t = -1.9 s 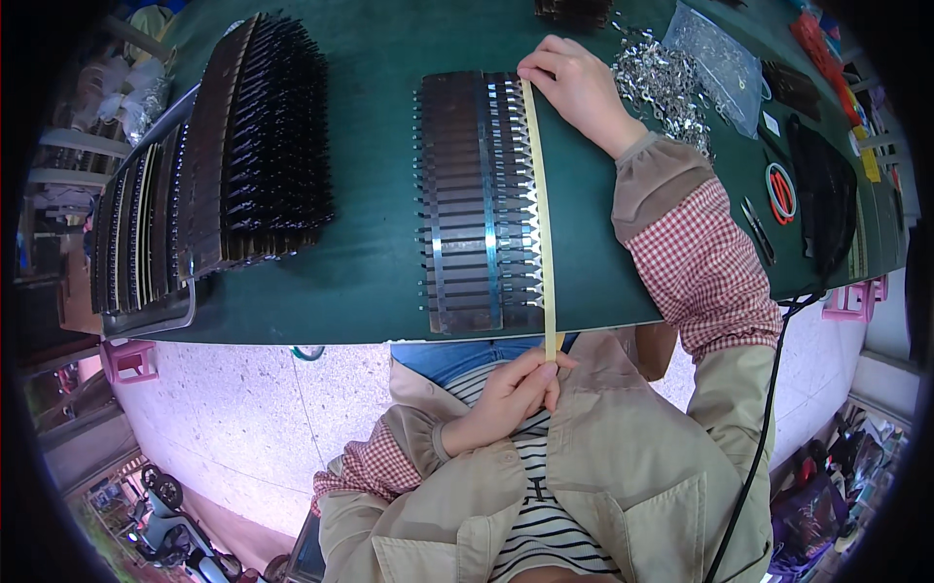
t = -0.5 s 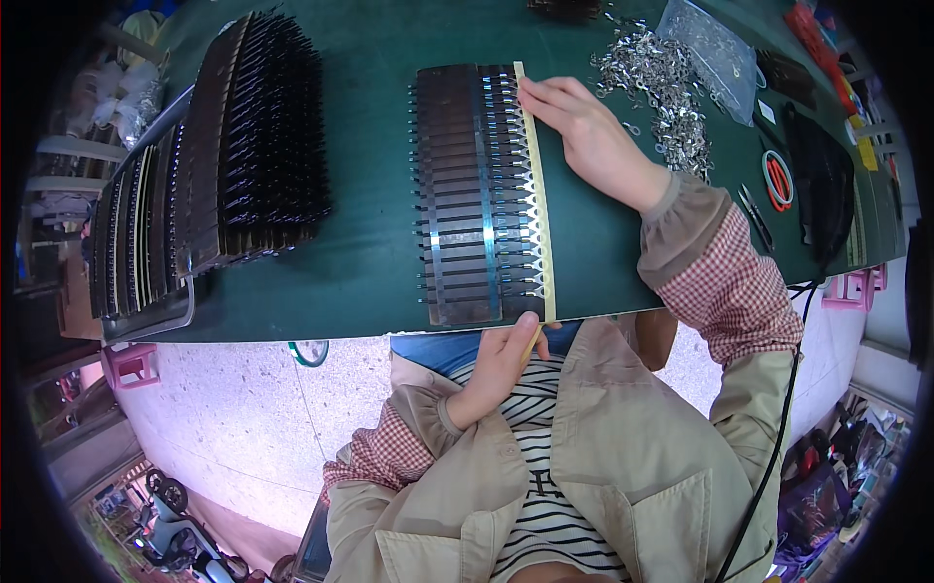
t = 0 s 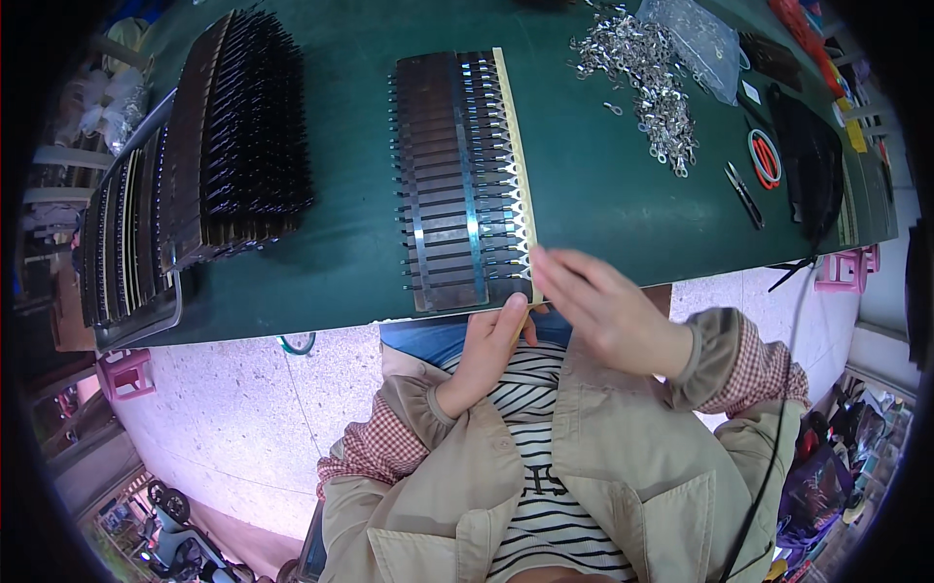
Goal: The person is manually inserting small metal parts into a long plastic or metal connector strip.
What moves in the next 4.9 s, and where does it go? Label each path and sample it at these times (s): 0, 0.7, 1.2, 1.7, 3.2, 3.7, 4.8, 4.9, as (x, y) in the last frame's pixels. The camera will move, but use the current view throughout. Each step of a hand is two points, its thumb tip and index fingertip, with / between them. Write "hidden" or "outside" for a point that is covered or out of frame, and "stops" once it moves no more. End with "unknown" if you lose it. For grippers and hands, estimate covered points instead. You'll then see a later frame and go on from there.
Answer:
roll of yellow masking tape: (520, 324) (521, 324) (520, 333) hidden (514, 326) (541, 315) (526, 319) (497, 322)
black thread snips: (744, 195) (744, 195) (744, 195) (744, 195) (744, 195) (739, 188) (595, 279) (635, 255)
left hand: (518, 292)/(544, 319) (516, 294)/(541, 319) (520, 296)/(542, 325) (517, 299)/(548, 313) (508, 276)/(537, 324) (537, 323)/(560, 325) (511, 326)/(537, 336) (490, 329)/(516, 337)
right hand: (573, 316)/(546, 267) (574, 261)/(534, 231) (569, 170)/(520, 142) (550, 112)/(511, 95) (582, 324)/(547, 295) (736, 189)/(750, 172) (605, 291)/(599, 268) (634, 267)/(638, 238)

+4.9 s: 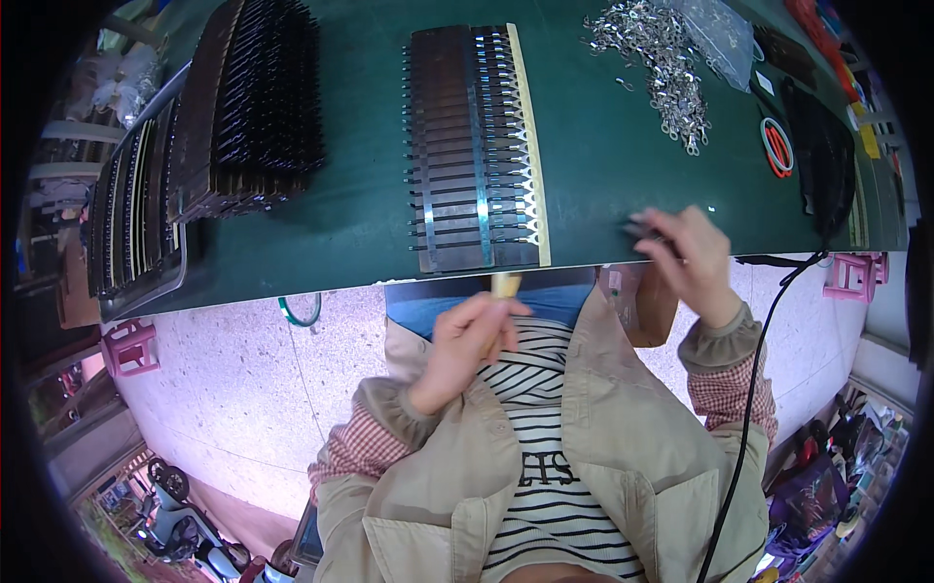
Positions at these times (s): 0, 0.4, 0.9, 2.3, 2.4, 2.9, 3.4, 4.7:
roll of yellow masking tape: (504, 294) (368, 332) (377, 307) hidden hidden hidden hidden hidden
black thread snips: (645, 230) (709, 211) stops
left hand: (496, 300)/(522, 311) (342, 283)/(381, 296) (339, 267)/(376, 268) (505, 222)/(512, 213) (504, 221)/(512, 212) (482, 272)/(485, 220) stops
right hand: (643, 244)/(649, 214) (616, 242)/(594, 205) (578, 242)/(541, 206) (568, 260)/(533, 212) (568, 259)/(533, 212) (578, 202)/(533, 170) (572, 136)/(526, 110) (546, 57)/(518, 39)

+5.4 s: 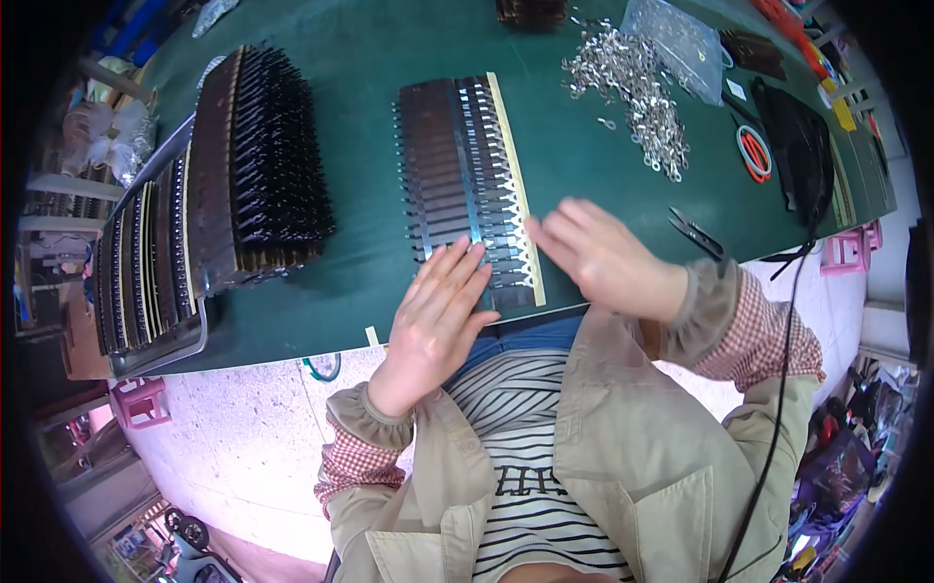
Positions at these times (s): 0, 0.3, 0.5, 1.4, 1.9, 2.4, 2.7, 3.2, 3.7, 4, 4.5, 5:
dark comb-like connector strip: (466, 189) (470, 191) (477, 201) (479, 203) (479, 208) (479, 205) (480, 205) (477, 207) (481, 204) (485, 203) (468, 154) (494, 140)
left hand: (490, 317)/(489, 267) (489, 315)/(489, 268) (501, 328)/(504, 286) (523, 283)/(527, 275) (511, 280)/(512, 268) (502, 337)/(506, 298) (504, 338)/(507, 298) (504, 331)/(505, 293) (508, 324)/(503, 290) (511, 332)/(504, 300) (429, 366)/(374, 331) (438, 282)/(422, 218)
right hand: (565, 262)/(530, 221) (580, 333)/(547, 295) (594, 305)/(563, 270) (577, 315)/(552, 277) (583, 305)/(551, 269) (587, 232)/(540, 213) (538, 119)/(505, 105) (578, 255)/(543, 220) (571, 205)/(543, 186) (540, 191)/(514, 178) (565, 191)/(537, 153) (568, 191)/(549, 144)

